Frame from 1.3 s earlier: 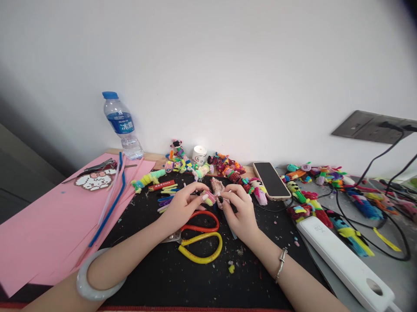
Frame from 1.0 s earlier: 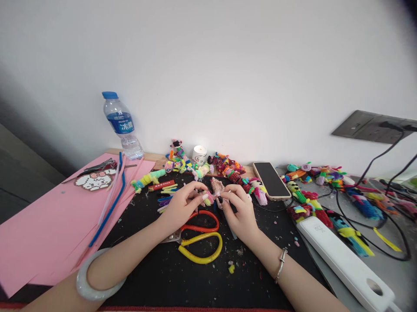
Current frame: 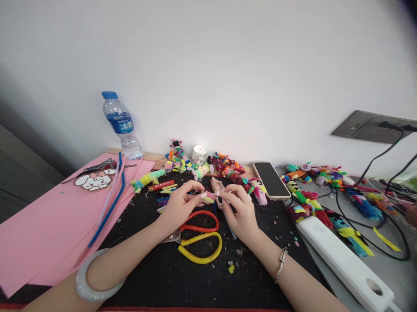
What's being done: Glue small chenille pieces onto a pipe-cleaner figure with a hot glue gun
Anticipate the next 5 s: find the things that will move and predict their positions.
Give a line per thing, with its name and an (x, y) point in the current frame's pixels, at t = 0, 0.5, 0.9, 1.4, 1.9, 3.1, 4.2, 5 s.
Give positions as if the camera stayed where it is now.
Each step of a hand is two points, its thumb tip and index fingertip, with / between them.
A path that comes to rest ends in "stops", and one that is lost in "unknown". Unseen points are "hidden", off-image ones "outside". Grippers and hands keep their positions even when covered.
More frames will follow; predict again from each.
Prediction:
pink hot glue gun: (219, 191) (219, 191) (219, 191) (219, 191) (219, 191) (219, 191) (231, 190) (226, 196)
small pink, yellow and black pipe-cleaner figure: (208, 198) (208, 198) (208, 196) (204, 189) (205, 192) (197, 182) (198, 184) (200, 188)
left hand: (206, 194)/(205, 192) (207, 193)/(204, 192) (206, 192)/(204, 190) (202, 187)/(202, 186) (206, 197)/(203, 187) (198, 185)/(194, 178) (200, 188)/(196, 181) (202, 194)/(200, 187)
right hand: (225, 200)/(218, 197) (223, 201)/(215, 198) (227, 198)/(219, 196) (225, 197)/(219, 196) (226, 197)/(219, 196) (224, 203)/(210, 198) (229, 192)/(228, 191) (222, 199)/(230, 203)

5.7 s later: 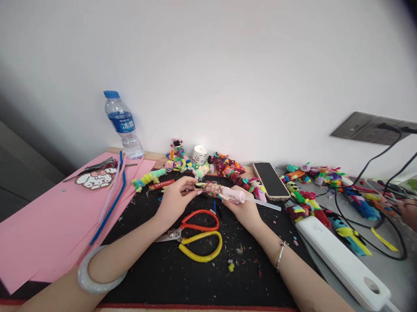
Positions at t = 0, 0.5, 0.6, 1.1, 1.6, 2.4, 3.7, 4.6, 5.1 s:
right hand: (223, 198)/(230, 201) (223, 196)/(230, 200) (223, 196)/(231, 200) (224, 196)/(229, 199) (222, 197)/(226, 201) (222, 198)/(225, 200) (224, 196)/(225, 196) (238, 198)/(229, 186) (219, 205)/(215, 201)

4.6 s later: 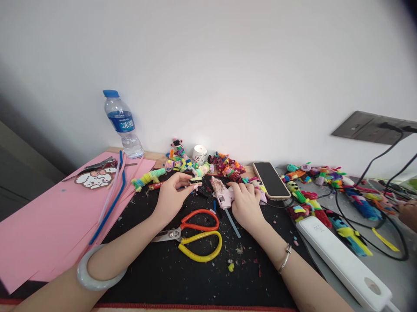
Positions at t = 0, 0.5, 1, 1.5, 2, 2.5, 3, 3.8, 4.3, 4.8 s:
small pink, yellow and black pipe-cleaner figure: (196, 181) (196, 182) (197, 182) (197, 182) (198, 182) (197, 182) (198, 182) (197, 182) (198, 183) (202, 187)
left hand: (196, 185)/(192, 180) (197, 186)/(192, 180) (197, 186)/(193, 181) (197, 186)/(193, 180) (198, 186)/(193, 181) (198, 186)/(193, 181) (198, 186)/(193, 180) (197, 186)/(193, 181) (198, 186)/(193, 181) (204, 192)/(200, 184)
right hand: (239, 198)/(229, 185) (219, 205)/(215, 201) (217, 210)/(213, 203) (222, 203)/(219, 204) (220, 210)/(219, 207) (222, 210)/(220, 210) (223, 209)/(221, 209) (225, 208)/(221, 207) (226, 210)/(223, 210) (223, 203)/(218, 200)

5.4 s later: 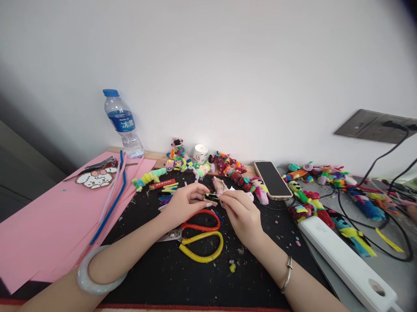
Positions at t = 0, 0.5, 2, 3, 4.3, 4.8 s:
right hand: (227, 202)/(217, 198) (225, 203)/(215, 202) (220, 209)/(212, 188) (223, 203)/(217, 189) (224, 202)/(221, 197) (223, 202)/(220, 199)

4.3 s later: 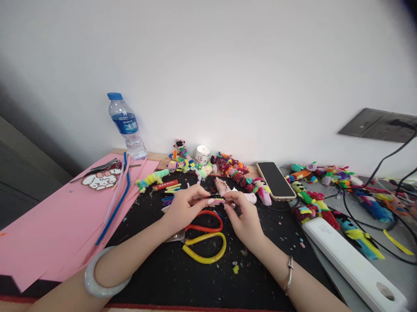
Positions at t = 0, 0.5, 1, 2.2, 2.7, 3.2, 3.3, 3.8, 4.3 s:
pink hot glue gun: (223, 189) (223, 189) (223, 189) (235, 190) (231, 195) (231, 196) (230, 196) (232, 194) (233, 193)
small pink, yellow and black pipe-cleaner figure: (216, 200) (215, 200) (214, 198) (202, 181) (204, 185) stops
left hand: (212, 200)/(209, 200) (210, 200)/(209, 203) (212, 200)/(210, 193) (200, 187)/(198, 178) stops
right hand: (226, 204)/(224, 198) (226, 204)/(223, 201) (224, 205)/(223, 194) (232, 194)/(231, 188) (226, 200)/(228, 199) (225, 201)/(227, 201) (225, 200)/(228, 201) (226, 199)/(232, 203) (227, 197)/(233, 202)

